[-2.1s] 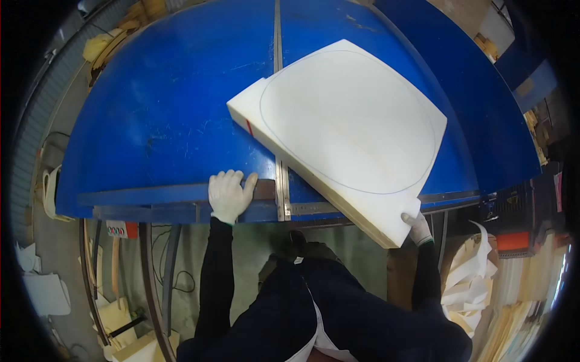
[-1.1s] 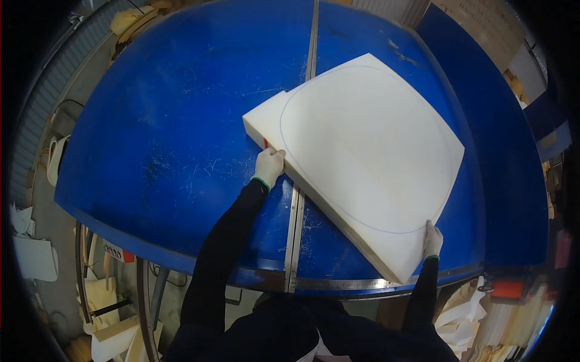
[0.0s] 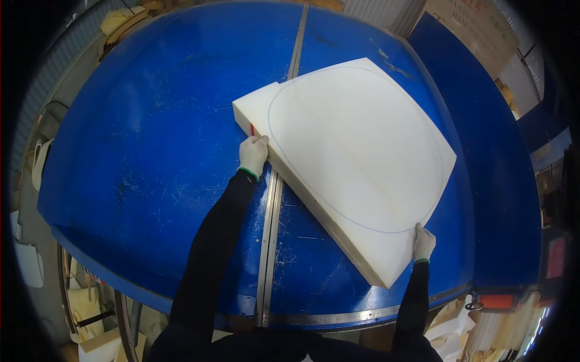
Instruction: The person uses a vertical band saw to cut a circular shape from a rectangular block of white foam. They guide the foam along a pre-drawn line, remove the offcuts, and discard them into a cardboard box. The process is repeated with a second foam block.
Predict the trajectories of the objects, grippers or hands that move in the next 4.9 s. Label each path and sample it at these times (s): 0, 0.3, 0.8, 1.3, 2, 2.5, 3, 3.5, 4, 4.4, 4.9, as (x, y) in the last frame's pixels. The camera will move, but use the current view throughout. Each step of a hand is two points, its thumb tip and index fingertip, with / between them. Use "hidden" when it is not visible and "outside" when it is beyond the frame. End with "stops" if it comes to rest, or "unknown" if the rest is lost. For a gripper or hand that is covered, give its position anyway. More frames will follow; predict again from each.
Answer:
white foam block with drawn circle: (352, 152) (351, 153) (353, 152) (355, 144) (354, 129) (358, 123) (357, 125) (358, 128) (361, 132) (363, 138) (366, 144)
left hand: (266, 137)/(268, 143) (264, 135)/(267, 144) (267, 141)/(269, 146) (280, 144)/(281, 153) (300, 149)/(302, 159) (314, 149)/(316, 156) (313, 150)/(297, 153) (311, 147)/(292, 145) (306, 143)/(287, 140) (300, 138)/(284, 140) (297, 133)/(283, 137)
right hand: (419, 224)/(414, 234) (419, 224)/(414, 235) (422, 222)/(417, 227) (432, 206)/(429, 212) (437, 177)/(438, 183) (443, 166)/(446, 174) (441, 166)/(443, 172) (442, 171)/(443, 179) (442, 182)/(442, 188) (439, 194)/(440, 202) (436, 207)/(434, 216)

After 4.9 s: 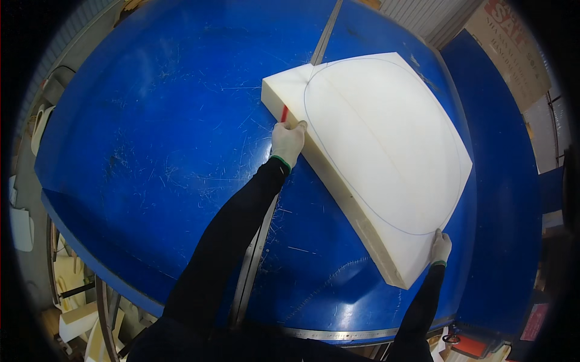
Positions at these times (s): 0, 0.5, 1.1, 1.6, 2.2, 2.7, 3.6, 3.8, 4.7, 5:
white foam block with drawn circle: (379, 148) (379, 154) (380, 165) (385, 171) (384, 169) (385, 172) (381, 175) (380, 177) (382, 172) (383, 169)
left hand: (304, 122)/(288, 125) (302, 116)/(291, 119) (297, 109)/(295, 118) (327, 154)/(318, 152) (319, 153)/(315, 159) (313, 142)/(307, 146) (307, 122)/(292, 124) (305, 151)/(288, 146) (301, 179)/(288, 177) (302, 170)/(289, 169)
right hand: (439, 228)/(435, 238) (432, 244)/(426, 254) (415, 264)/(410, 277) (454, 244)/(443, 261) (445, 240)/(438, 251) (438, 250)/(430, 260) (417, 269)/(403, 282) (428, 271)/(412, 284) (429, 257)/(418, 263) (427, 255)/(417, 260)

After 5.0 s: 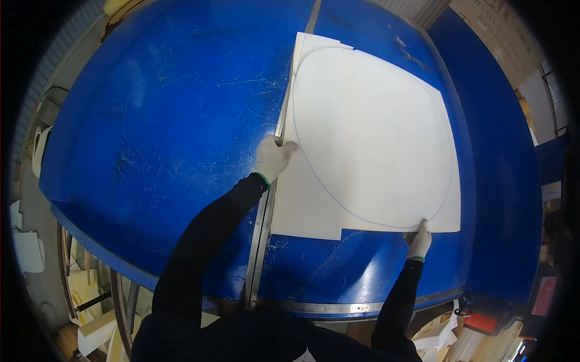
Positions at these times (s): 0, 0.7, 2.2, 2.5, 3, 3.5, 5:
white foam block with drawn circle: (370, 137) (368, 133) (367, 133) (366, 132) (371, 132) (371, 129) (375, 123)
left hand: (294, 145)/(283, 146) (290, 129)/(280, 131) (276, 183)/(255, 170) (272, 172)/(253, 161) (269, 152)/(252, 143) (267, 131)/(247, 125) (268, 83)/(254, 80)
right hand: (427, 219)/(417, 225) (421, 219)/(413, 224) (444, 217)/(451, 224) (442, 221)/(448, 227) (438, 224)/(444, 230) (432, 228)/(439, 235) (409, 243)/(413, 249)

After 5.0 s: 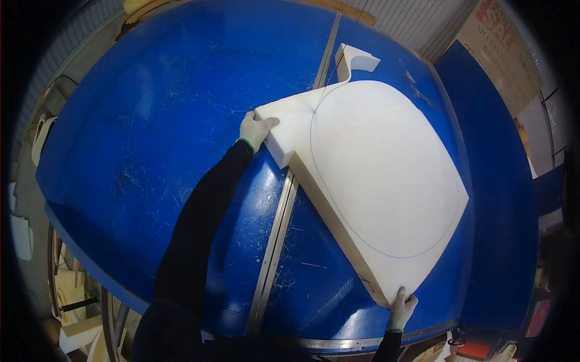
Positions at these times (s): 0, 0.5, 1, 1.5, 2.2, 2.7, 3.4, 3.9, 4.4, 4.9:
white foam block with drawn circle: (381, 172) (381, 169) (377, 171) (380, 178) (379, 178) (381, 180) stops
left hand: (276, 120)/(262, 114) (281, 107)/(268, 101) (283, 98)/(271, 96) (329, 186)/(302, 171) (326, 183)/(302, 165) (320, 176)/(299, 158) (321, 165)/(298, 154) (316, 156)/(292, 155) (311, 147)/(287, 147) (319, 199)/(301, 193)
right hand: (403, 289)/(406, 293) (396, 291)/(399, 297) (374, 297)/(379, 304) (444, 260)/(433, 270) (438, 248)/(432, 252) (434, 254)/(428, 257) (428, 260)/(422, 264) (420, 268)/(412, 273) (414, 273)/(406, 283) (457, 251)/(462, 255)

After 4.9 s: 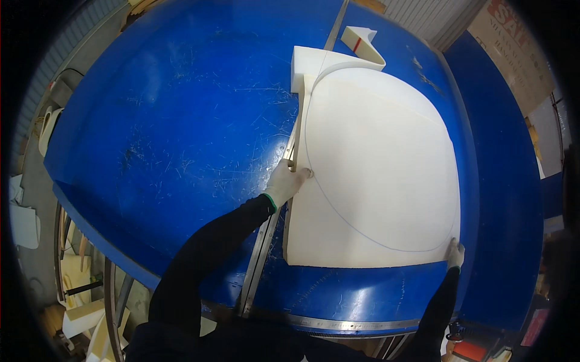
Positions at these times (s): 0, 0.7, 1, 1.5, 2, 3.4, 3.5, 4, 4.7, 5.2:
left hand: (313, 172)/(297, 167) (307, 159)/(294, 155) (307, 152)/(292, 149) (307, 138)/(295, 140) (331, 247)/(317, 239) (306, 195)/(302, 194) (305, 193)/(301, 192) (298, 179)/(295, 187) (288, 157)/(286, 170) (283, 145)/(284, 158)
right hand: (455, 237)/(460, 242) (451, 242)/(456, 246) (451, 244)/(456, 248) (448, 249)/(452, 251) (455, 240)/(452, 243) (448, 240)/(444, 246) (448, 240)/(443, 248) (442, 247)/(437, 255) (430, 257)/(426, 265) (421, 265)/(416, 273)

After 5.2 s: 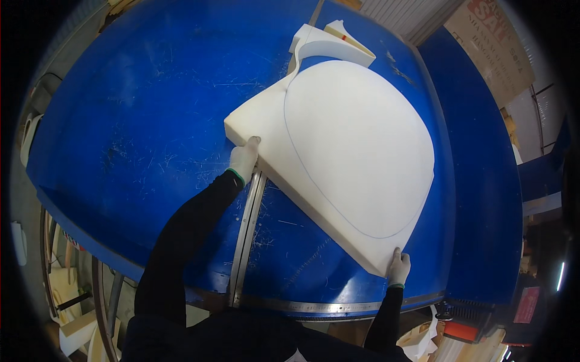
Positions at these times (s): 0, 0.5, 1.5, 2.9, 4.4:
left hand: (257, 138)/(259, 151) (254, 128)/(255, 141) (253, 105)/(252, 117) (281, 163)/(260, 150) (276, 141)/(260, 130)
right hand: (398, 248)/(395, 257) (390, 253)/(387, 261) (365, 260)/(363, 269) (412, 216)/(405, 224) (405, 219)/(399, 223)

